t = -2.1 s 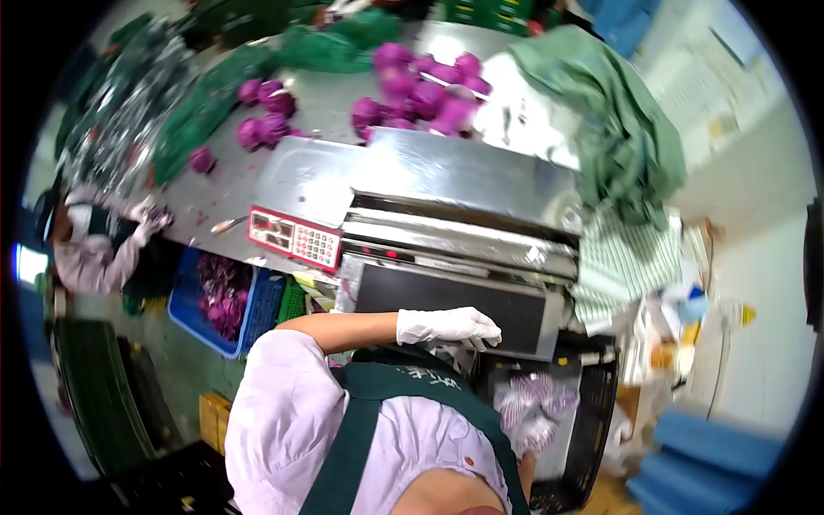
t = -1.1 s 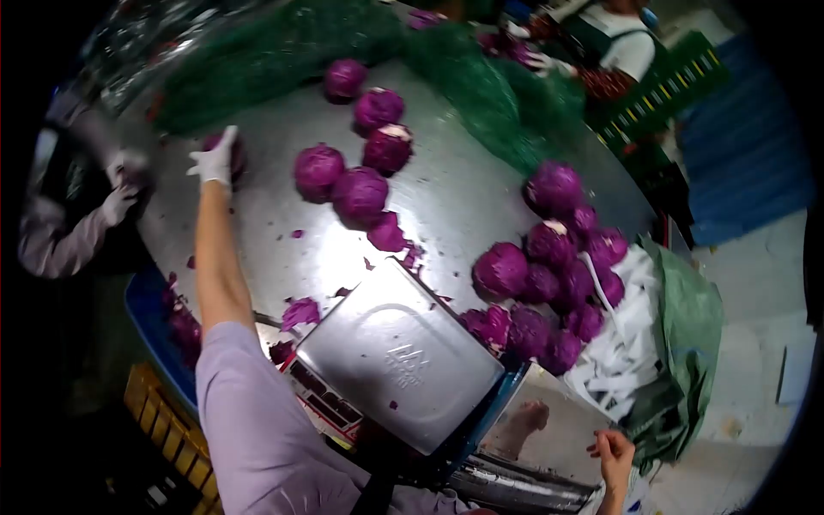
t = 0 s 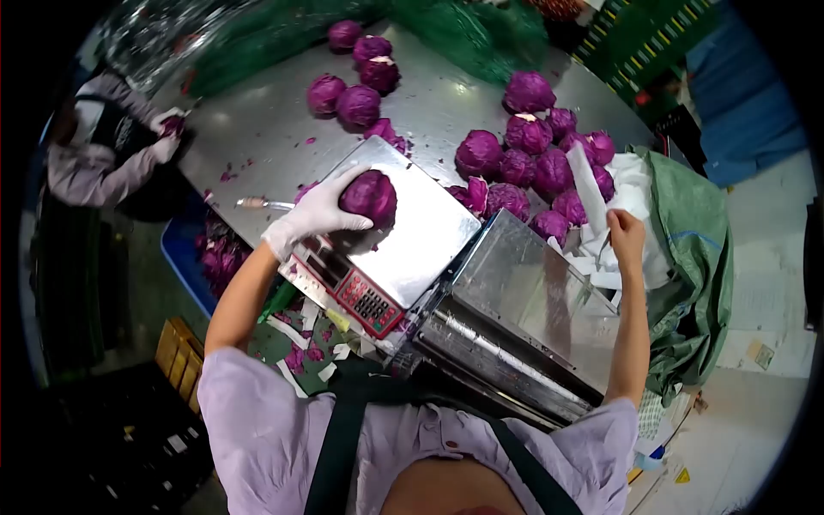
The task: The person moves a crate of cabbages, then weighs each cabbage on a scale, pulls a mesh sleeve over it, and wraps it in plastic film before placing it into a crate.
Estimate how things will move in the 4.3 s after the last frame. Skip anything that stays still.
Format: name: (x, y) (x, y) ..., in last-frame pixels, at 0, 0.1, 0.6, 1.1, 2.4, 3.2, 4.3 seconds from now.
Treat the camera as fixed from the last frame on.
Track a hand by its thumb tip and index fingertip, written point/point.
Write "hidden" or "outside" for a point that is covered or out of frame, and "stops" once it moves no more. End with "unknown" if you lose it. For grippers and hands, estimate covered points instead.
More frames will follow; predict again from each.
small red cabbage: (368, 198) (362, 206) (345, 215) (345, 215) (437, 317) (577, 321) (576, 318)
white foam mesh sleeve: (588, 188) (582, 197) (428, 352) (489, 372) (422, 323) (576, 325) (575, 321)
left hand: (367, 226)/(366, 167) (366, 220)/(352, 156) (415, 364)/(424, 341) (430, 308)/(439, 270) (406, 274)/(442, 282) (532, 300)/(551, 272) (543, 339)/(587, 294)
right hand: (608, 213)/(607, 215) (614, 232)/(608, 233) (486, 369)/(509, 316) (433, 293)/(433, 283) (470, 277)/(457, 279) (610, 347)/(605, 323) (568, 365)/(605, 323)

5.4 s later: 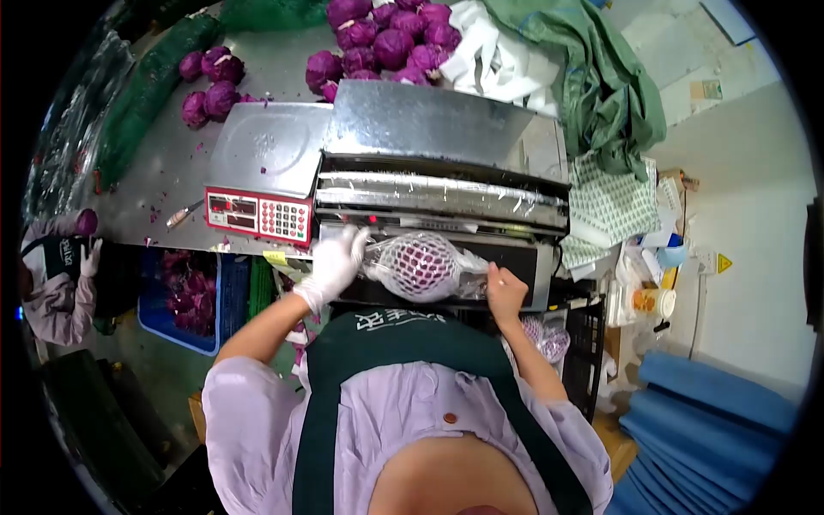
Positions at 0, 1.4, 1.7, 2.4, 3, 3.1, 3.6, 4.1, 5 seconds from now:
small red cabbage: (420, 267) (517, 412) (545, 422) hidden hidden hidden hidden hidden hidden
red cabbage with white stem: (357, 35) (357, 35) (357, 35) (357, 35) (331, 23) (308, 28) (273, 133) (268, 140) (268, 140)
white foam mesh sleeve: (420, 267) (517, 412) (545, 422) hidden hidden hidden hidden hidden hidden
white foam mesh sleeve: hidden hidden hidden hidden (439, 87) (439, 87) (447, 100) (370, 113) (277, 156)
clear plastic film piece: (425, 267) (517, 412) (545, 422) hidden hidden hidden hidden hidden hidden
left hand: (366, 233)/(356, 243) (500, 327)/(500, 332) (507, 314)/(504, 324) (349, 35)/(326, 36) (330, 16)/(323, 19) (309, 23)/(297, 22) (274, 158)/(250, 101) (338, 112)/(331, 65) (249, 180)/(248, 170)
right hand: (490, 266)/(493, 281) (538, 411)/(530, 404) (551, 427)/(552, 425) (424, 288)/(427, 289) (450, 258)/(446, 253) (479, 205)/(479, 202) (490, 106)/(483, 101) (396, 30)/(408, 16) (309, 102)/(306, 103)

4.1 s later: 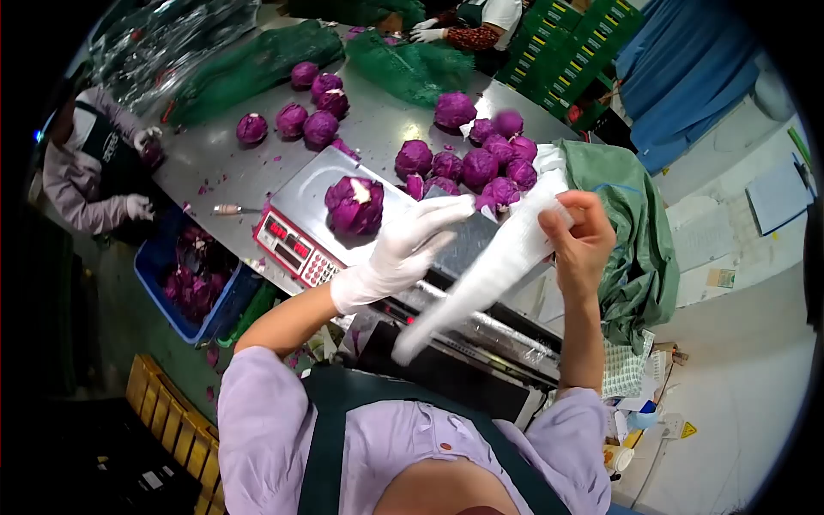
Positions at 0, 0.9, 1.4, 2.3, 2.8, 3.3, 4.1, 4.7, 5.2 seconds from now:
red cabbage with white stem: (354, 206) (354, 206) (355, 212) (389, 324) (507, 275) (517, 277) (519, 273) (449, 389) (446, 391)
white foam mesh sleeve: (489, 274) (368, 235) (362, 207) (393, 324) (510, 274) (518, 275) (519, 273) (446, 390) (447, 391)
clear plastic film piece: hidden hidden hidden hidden hidden (493, 324) (514, 279) (455, 370) (447, 389)
left hand: (454, 246)/(468, 207) (339, 245)/(339, 233) (322, 192)/(328, 199) (386, 319)/(405, 310) (486, 225)/(486, 217) (453, 305)/(472, 297) (481, 295)/(513, 242) (431, 375)/(427, 380) (414, 367)/(395, 367)
right hand: (530, 213)/(542, 203) (411, 200)/(408, 199) (383, 192)/(371, 198) (427, 320)/(416, 317) (552, 260)/(530, 262) (527, 342)/(525, 330) (527, 299)/(550, 253) (480, 375)/(459, 375) (481, 409)/(479, 426)

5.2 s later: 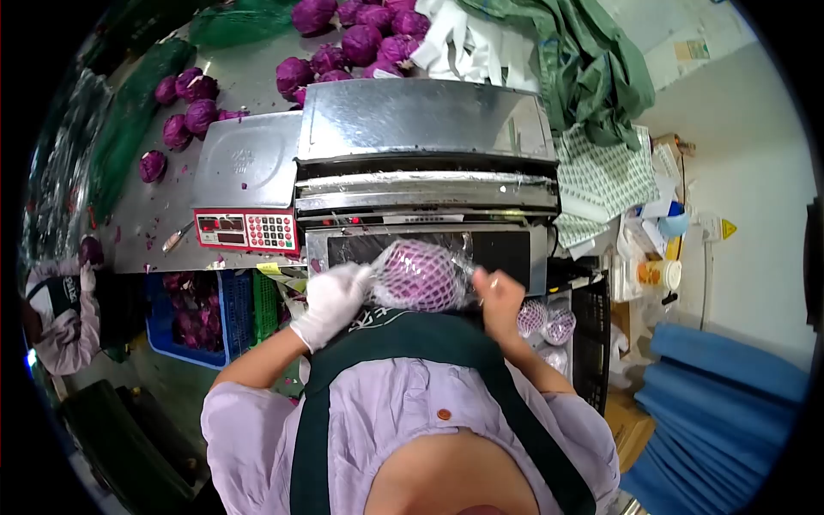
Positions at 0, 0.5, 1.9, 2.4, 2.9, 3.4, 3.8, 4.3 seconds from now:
red cabbage with white stem: (418, 276) (419, 302) hidden hidden hidden hidden hidden hidden
large red cabbage: (313, 14) (313, 14) (313, 14) (313, 14) (316, 10) (315, 18) (323, 16) (281, 25)
white foam mesh sleeve: (418, 276) (419, 302) hidden hidden hidden hidden hidden hidden
clear plastic film piece: (421, 273) (418, 298) hidden hidden hidden hidden hidden hidden
left hand: (368, 268)/(357, 278) (410, 261)/(413, 252) (426, 250)/(437, 258) (259, 47)/(257, 58) outside/(292, 6) (268, 25)/(256, 44) (323, 4)/(302, 23) (264, 18)/(280, 28)
right hand: (471, 278)/(481, 298) (451, 291)/(461, 293) (573, 326)/(579, 328) (475, 70)/(484, 55) (475, 72)/(484, 51) (457, 72)/(463, 64) (443, 38)/(446, 25) outside

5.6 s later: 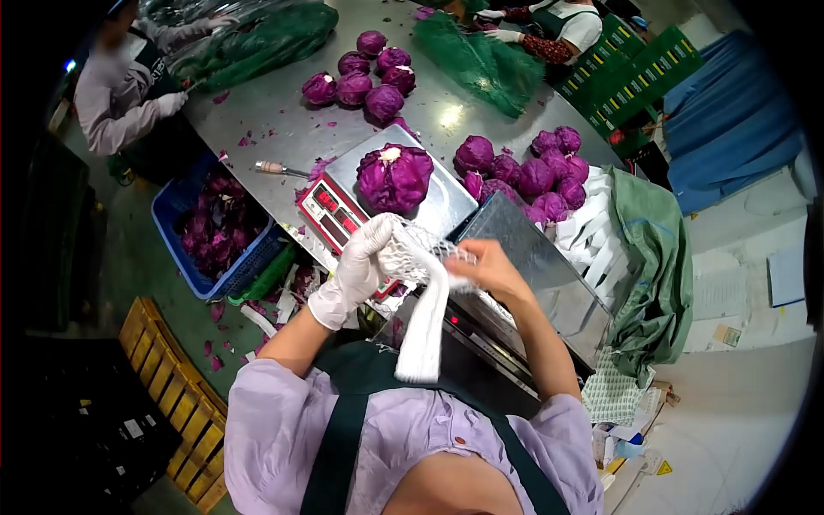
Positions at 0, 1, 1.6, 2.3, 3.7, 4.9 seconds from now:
large red cabbage: (394, 179) (350, 258) hidden hidden (571, 292) (571, 292)
white foam mesh sleeve: (422, 290) (285, 284) (299, 317) (361, 315) (573, 293) (573, 293)
left hand: (392, 227)/(400, 229) (325, 264)/(352, 258) unknown
right hand: (453, 260)/(453, 252) (344, 335)/(333, 321) (373, 337)/(359, 331) (439, 277)/(426, 288) (577, 334)/(587, 320) (565, 368)/(565, 364)

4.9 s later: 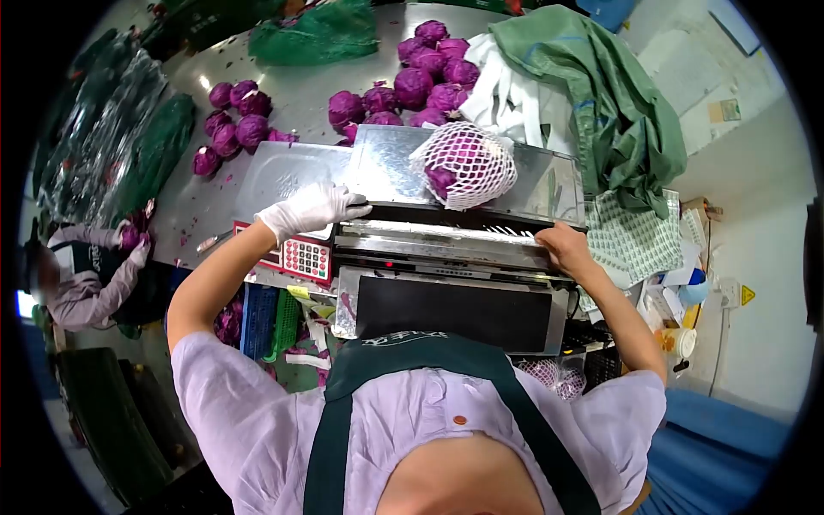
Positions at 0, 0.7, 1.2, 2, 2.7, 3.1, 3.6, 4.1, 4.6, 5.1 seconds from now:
large red cabbage: (466, 165) (466, 165) (466, 165) (432, 328) (429, 317) (434, 324) (438, 327) (427, 393) (467, 414) (510, 428)
white foam mesh sleeve: (466, 164) (466, 164) (466, 164) (432, 330) (425, 322) (432, 326) (436, 330) (431, 386) (471, 411) (511, 430)
clear plastic film piece: (451, 233) (460, 246) (472, 175) (441, 312) (440, 318) (434, 324) (438, 327) (429, 386) (467, 411) (507, 426)
left hand: (333, 213)/(371, 205) (366, 238)/(367, 256) (423, 191)/(424, 121) (405, 296)/(417, 329) (383, 316)/(374, 331) (363, 291)/(356, 302) (420, 297)/(414, 289) (441, 364)/(457, 365) (454, 331)/(480, 350) (529, 401)/(518, 399)
right hand: (541, 245)/(537, 240) (556, 260)/(550, 266) (520, 160)/(525, 133) (455, 308)/(446, 333) (519, 319)/(512, 322) (509, 314)/(517, 334) (485, 300)/(486, 307) (481, 376)/(510, 401) (452, 362)/(445, 354) (509, 445)/(537, 415)

